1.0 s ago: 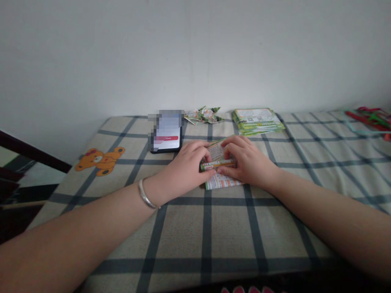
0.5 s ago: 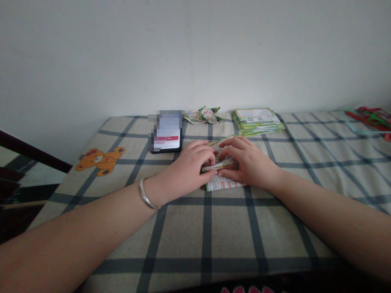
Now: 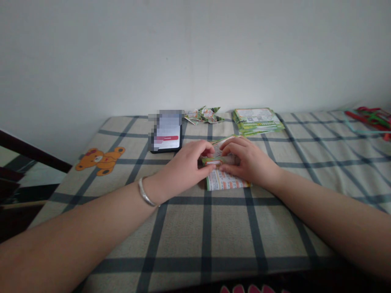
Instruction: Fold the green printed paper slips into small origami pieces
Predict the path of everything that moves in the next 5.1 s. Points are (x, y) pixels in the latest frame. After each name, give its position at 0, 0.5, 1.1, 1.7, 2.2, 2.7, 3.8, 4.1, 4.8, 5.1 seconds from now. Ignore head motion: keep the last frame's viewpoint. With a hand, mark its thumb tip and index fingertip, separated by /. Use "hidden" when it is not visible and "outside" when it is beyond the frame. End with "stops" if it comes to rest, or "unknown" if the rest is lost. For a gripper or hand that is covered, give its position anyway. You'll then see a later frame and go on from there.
green-edged printed paper slip: (225, 173) (225, 173) (218, 165) (221, 164) (221, 164) (219, 158) stops
left hand: (211, 164)/(213, 156) (214, 168)/(217, 154) (206, 156)/(213, 147) (210, 157)/(217, 149) (211, 156)/(215, 150) (205, 148)/(210, 144) (207, 148)/(208, 140) (207, 147)/(206, 141) (206, 148)/(204, 145) (207, 149)/(207, 146)
right hand: (219, 167)/(223, 158) (221, 162)/(226, 160) (221, 162)/(225, 155) (227, 153)/(230, 155) (229, 152)/(231, 153) (228, 153)/(229, 146) (230, 146)/(232, 139) (230, 146)/(232, 140) (228, 146)/(232, 142) (228, 146)/(229, 143)

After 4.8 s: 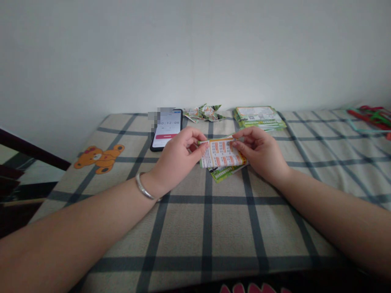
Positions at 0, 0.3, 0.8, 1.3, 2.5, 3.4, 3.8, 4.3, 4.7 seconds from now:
green-edged printed paper slip: (221, 153) (221, 153) (220, 157) (220, 160) (220, 161) (216, 161) stops
left hand: (207, 145)/(205, 142) (208, 146)/(208, 143) (206, 148)/(207, 150) (204, 151)/(205, 154) (201, 159)/(208, 167) (196, 164)/(207, 165) (192, 176)/(209, 170) (190, 180)/(211, 177) (190, 176)/(210, 176)
right hand: (230, 143)/(234, 139) (229, 144)/(231, 140) (229, 149)/(230, 146) (228, 151)/(228, 151) (228, 152)/(229, 151) (222, 173)/(214, 168) (221, 175)/(213, 173) (221, 175)/(213, 173) (223, 178)/(211, 177)

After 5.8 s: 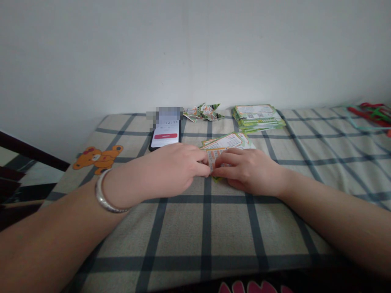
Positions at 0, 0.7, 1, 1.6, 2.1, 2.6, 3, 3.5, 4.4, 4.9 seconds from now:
left hand: (198, 172)/(202, 179) (197, 171)/(202, 180) (194, 172)/(201, 181) (192, 171)/(200, 183) (192, 172)/(199, 183) (195, 171)/(194, 179) (201, 175)/(201, 172) (202, 168)/(198, 170) (206, 167)/(210, 167) (209, 173)/(219, 172)
right hand: (223, 177)/(212, 174) (230, 176)/(219, 177) (233, 173)/(226, 179) (245, 169)/(235, 179) (247, 167)/(237, 178) (253, 166)/(241, 176) (253, 165)/(248, 175) (235, 173)/(231, 167) (237, 168)/(227, 172) (235, 173)/(228, 173)

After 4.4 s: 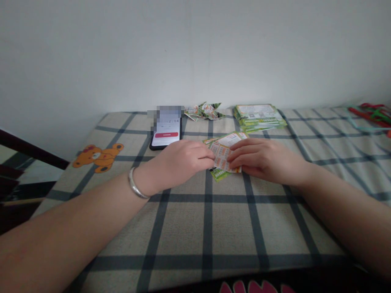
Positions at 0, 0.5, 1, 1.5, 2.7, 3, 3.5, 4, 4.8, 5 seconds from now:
green-edged printed paper slip: (223, 157) (226, 157) (226, 160) (226, 160) (226, 161) (229, 163) (226, 161) (224, 162) (225, 165) (225, 166)
left hand: (209, 165)/(212, 165) (212, 171)/(222, 171) (203, 165)/(211, 161) (204, 161)/(208, 159) (205, 168)/(212, 172) (204, 169)/(218, 173) (203, 168)/(217, 172) (201, 161)/(215, 153) (207, 167)/(216, 169) (207, 166)/(216, 164)
right hand: (240, 167)/(229, 171) (238, 172)/(231, 172) (238, 178)/(236, 179) (242, 175)/(236, 179) (234, 168)/(232, 162) (241, 170)/(233, 168) (235, 159)/(229, 155) (231, 158)/(225, 156) (227, 170)/(221, 156) (228, 173)/(221, 157)

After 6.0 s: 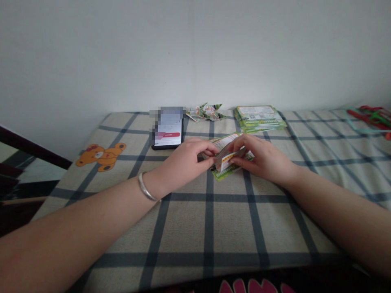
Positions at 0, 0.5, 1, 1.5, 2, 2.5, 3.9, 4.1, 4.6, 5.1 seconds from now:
left hand: (213, 158)/(220, 155) (217, 154)/(222, 153) (222, 155)/(223, 151) (219, 154)/(221, 150) (219, 152)/(218, 147) (219, 149)/(220, 147) (220, 149)/(220, 144) (219, 148)/(220, 145) (216, 150)/(218, 147) (220, 154)/(218, 151)
right hand: (233, 160)/(232, 154) (234, 154)/(235, 152) (230, 154)/(237, 153) (231, 154)/(235, 150) (229, 153)/(233, 147) (230, 152)/(235, 147) (230, 146)/(243, 148) (228, 147)/(241, 144) (228, 149)/(227, 149) (228, 154)/(227, 156)

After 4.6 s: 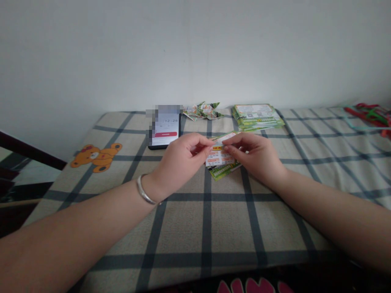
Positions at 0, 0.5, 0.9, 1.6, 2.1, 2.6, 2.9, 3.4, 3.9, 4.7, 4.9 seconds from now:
green-edged printed paper slip: (220, 155) (222, 160) (226, 152) (227, 151) (223, 156) (223, 157) (222, 158) (221, 151) (220, 150) (221, 153) (220, 157)
left hand: (212, 149)/(214, 146) (216, 153)/(214, 151) (218, 155)/(216, 150) (213, 152)/(210, 154) (219, 152)/(215, 148) (218, 155)/(216, 156) (217, 150)/(217, 155) (212, 144)/(210, 149) (211, 146)/(213, 140) (212, 147)/(213, 145) (211, 151)/(212, 151)
right hand: (224, 148)/(224, 148) (224, 153)/(224, 155) (229, 142)/(233, 146) (232, 143)/(236, 147) (228, 148)/(229, 151) (227, 149)/(227, 149) (224, 151)/(224, 151) (224, 149)/(229, 144) (226, 146)/(228, 140) (224, 147)/(228, 145) (222, 152)/(226, 150)

